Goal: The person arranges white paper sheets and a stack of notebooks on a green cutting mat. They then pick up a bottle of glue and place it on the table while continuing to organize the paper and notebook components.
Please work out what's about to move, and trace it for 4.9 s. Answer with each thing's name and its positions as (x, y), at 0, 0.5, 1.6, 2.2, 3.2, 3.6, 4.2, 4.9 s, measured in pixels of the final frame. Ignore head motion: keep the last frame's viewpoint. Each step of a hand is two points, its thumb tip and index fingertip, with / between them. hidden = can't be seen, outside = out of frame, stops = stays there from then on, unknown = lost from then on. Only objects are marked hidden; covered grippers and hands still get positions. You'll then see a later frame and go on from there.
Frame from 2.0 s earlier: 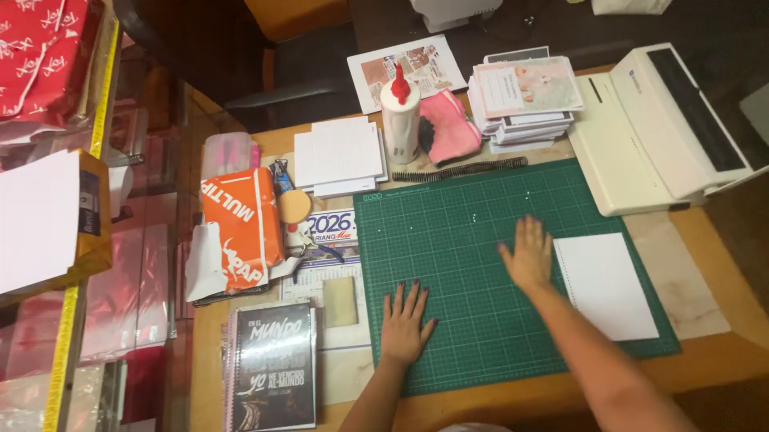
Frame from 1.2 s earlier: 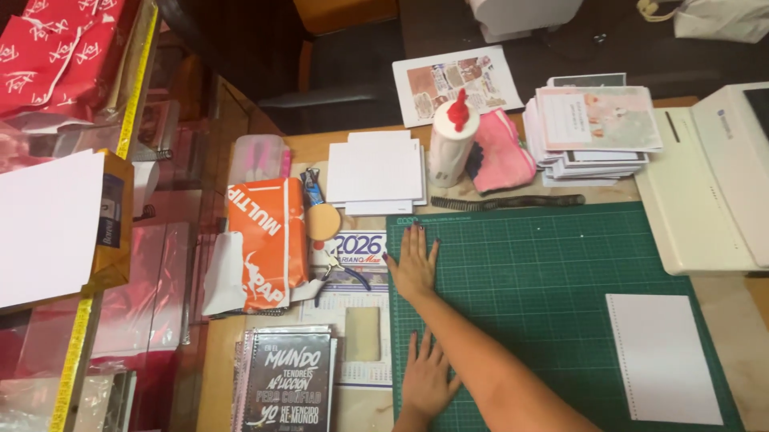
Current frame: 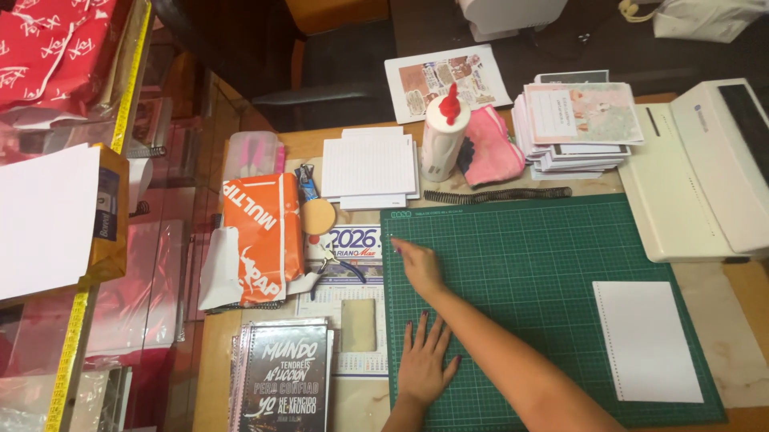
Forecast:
hole-punched white paper sheets: (646, 340) (646, 340) (636, 345) (629, 334) (515, 307) (521, 309) (517, 311) (512, 311)
left hand: (460, 356)/(450, 322) (484, 325)/(475, 290) (623, 390)/(603, 338) (625, 382)/(593, 332) (499, 329)/(486, 298) (504, 327)/(498, 303) (463, 357)/(456, 330) outside/(517, 418)
right hand: (402, 251)/(392, 238) (466, 282)/(458, 267) (675, 336)/(703, 306) (659, 310)/(659, 296) (535, 288)/(559, 261) (505, 313)/(507, 288) (485, 335)/(489, 313) (546, 407)/(547, 386)

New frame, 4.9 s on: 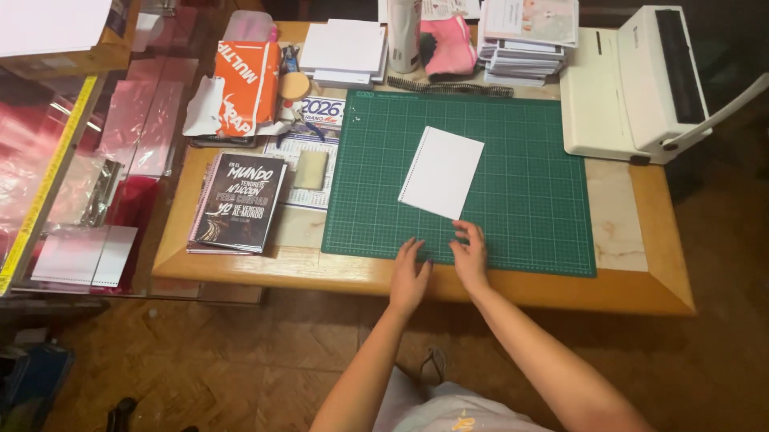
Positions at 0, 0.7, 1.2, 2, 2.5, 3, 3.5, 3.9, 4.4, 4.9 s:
left hand: (429, 263)/(423, 241) (414, 289)/(409, 265) (295, 274)/(290, 245) (243, 418)/(241, 385) outside outside outside outside outside outside
right hand: (452, 243)/(454, 224) (441, 266)/(444, 247) (318, 262)/(319, 237) (265, 383)/(263, 365) outside outside outside outside outside outside

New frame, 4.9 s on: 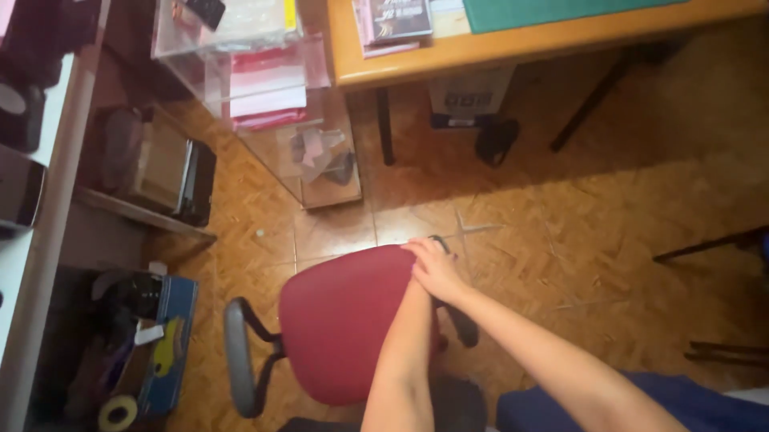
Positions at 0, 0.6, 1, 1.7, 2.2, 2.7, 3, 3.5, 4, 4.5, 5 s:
office chair with red seat: (354, 324) (456, 217) (456, 217) (456, 217) (456, 217) (456, 217) (456, 217) hidden hidden hidden hidden
left hand: (423, 264)/(414, 254) (460, 165)/(459, 139) (451, 140)/(462, 101) (453, 95)/(463, 59) (417, 85)/(431, 54) (408, 76)/(421, 41) (429, 46)/(435, 11) (488, 9)/outside outside outside outside
right hand: (416, 267)/(403, 249) (446, 153)/(448, 137) (468, 108)/(474, 90) (477, 95)/(485, 73) (436, 73)/(443, 55) (427, 54)/(431, 33) (444, 14)/outside outside outside outside outside

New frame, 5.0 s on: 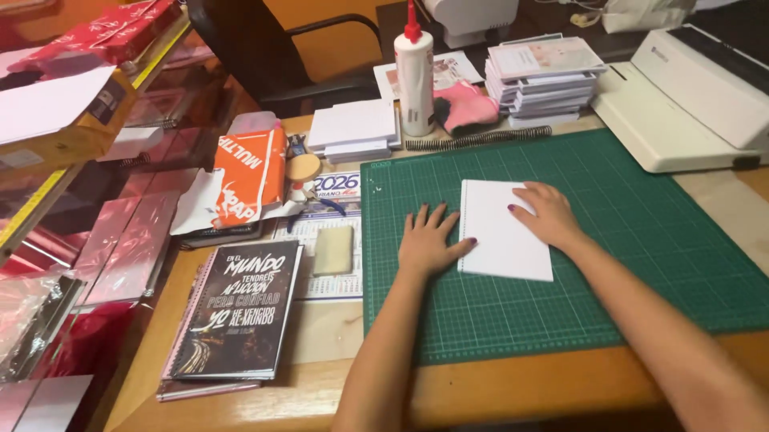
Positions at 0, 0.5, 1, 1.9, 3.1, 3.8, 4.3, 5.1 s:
hole-punched white paper sheets: (505, 228) (506, 226) (511, 229) (507, 209) (500, 200) (504, 195) (512, 191) (535, 176)
left hand: (474, 242)/(458, 215) (474, 244)/(459, 217) (489, 281)/(482, 227) (454, 208)/(434, 189) (451, 197)/(435, 175) (449, 196)/(434, 177) (448, 197)/(439, 176) (492, 219)/(489, 201)
right hand: (512, 208)/(512, 192) (519, 211)/(514, 190) (518, 210)/(515, 185) (530, 201)/(527, 181) (546, 204)/(533, 191) (570, 186)/(563, 171) (549, 204)/(547, 165) (575, 187)/(563, 162)

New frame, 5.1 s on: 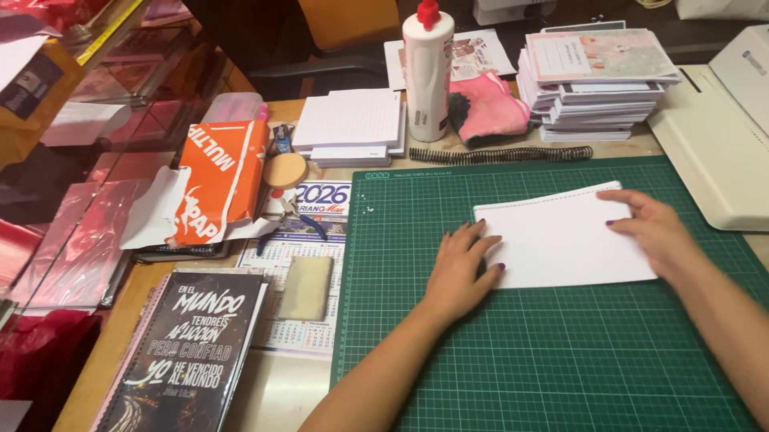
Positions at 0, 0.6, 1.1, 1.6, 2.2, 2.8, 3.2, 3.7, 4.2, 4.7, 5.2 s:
hole-punched white paper sheets: (562, 238) (572, 234) (610, 220) (634, 224) (646, 214) stops
stack of notebook covers: (184, 354) (184, 354) (184, 354) (184, 354) (184, 354) (176, 359) (175, 359) (174, 350) (158, 352) (256, 249) (455, 232)
black lettered notebook cover: (189, 352) (189, 352) (189, 352) (189, 352) (189, 352) (169, 357) (166, 354) (166, 345) (148, 348) (244, 240) (448, 219)
left hand: (499, 268)/(499, 241) (510, 285)/(505, 244) (513, 291)/(508, 250) (512, 292)/(508, 252) (391, 248)/(377, 220) (175, 314)/(147, 309) (169, 299)/(144, 307) (158, 283)/(144, 303) (146, 279)/(129, 311) (245, 165)/(231, 188) (477, 165)/(443, 167)
right hand: (609, 230)/(599, 195) (615, 220)/(612, 189) (638, 183)/(608, 150) (623, 176)/(582, 162) (434, 236)/(419, 219) (243, 294)/(238, 249) (226, 329)/(268, 275) (191, 361)/(246, 300) (199, 361)/(244, 293) (312, 215)/(345, 190) (533, 205)/(516, 213)

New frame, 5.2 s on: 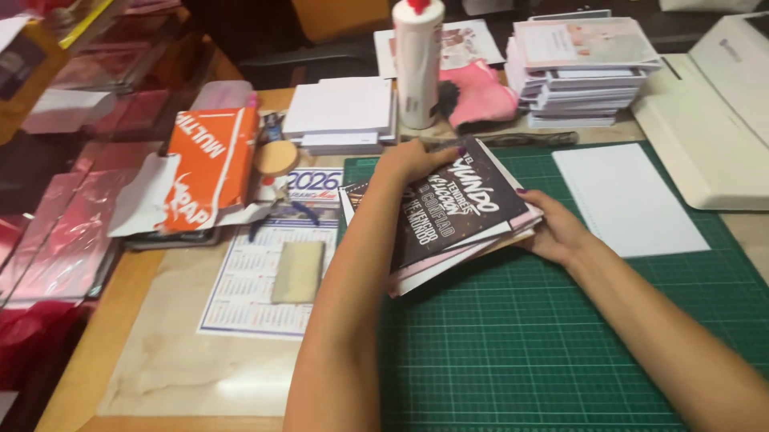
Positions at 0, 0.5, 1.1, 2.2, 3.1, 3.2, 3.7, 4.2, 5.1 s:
stack of notebook covers: (442, 218) (458, 206) (438, 180) stops
black lettered notebook cover: (435, 206) (457, 195) (439, 169) (436, 166) (440, 165) (442, 164) (440, 167) (441, 136) (488, 286)
left hand: (463, 152)/(430, 156) (495, 149)/(465, 156) (448, 230)/(460, 182) (414, 241)/(392, 167) (412, 221)/(389, 171) (411, 217)/(391, 173) (440, 213)/(438, 176) (456, 182)/(434, 159) (515, 304)/(515, 252)
right hand: (518, 192)/(502, 200) (507, 211)/(494, 203) (487, 182)/(487, 183) (478, 233)/(478, 164) (493, 208)/(490, 164) (492, 209)/(491, 165) (488, 198)/(483, 182) (506, 172)/(509, 149) (569, 194)/(578, 180)

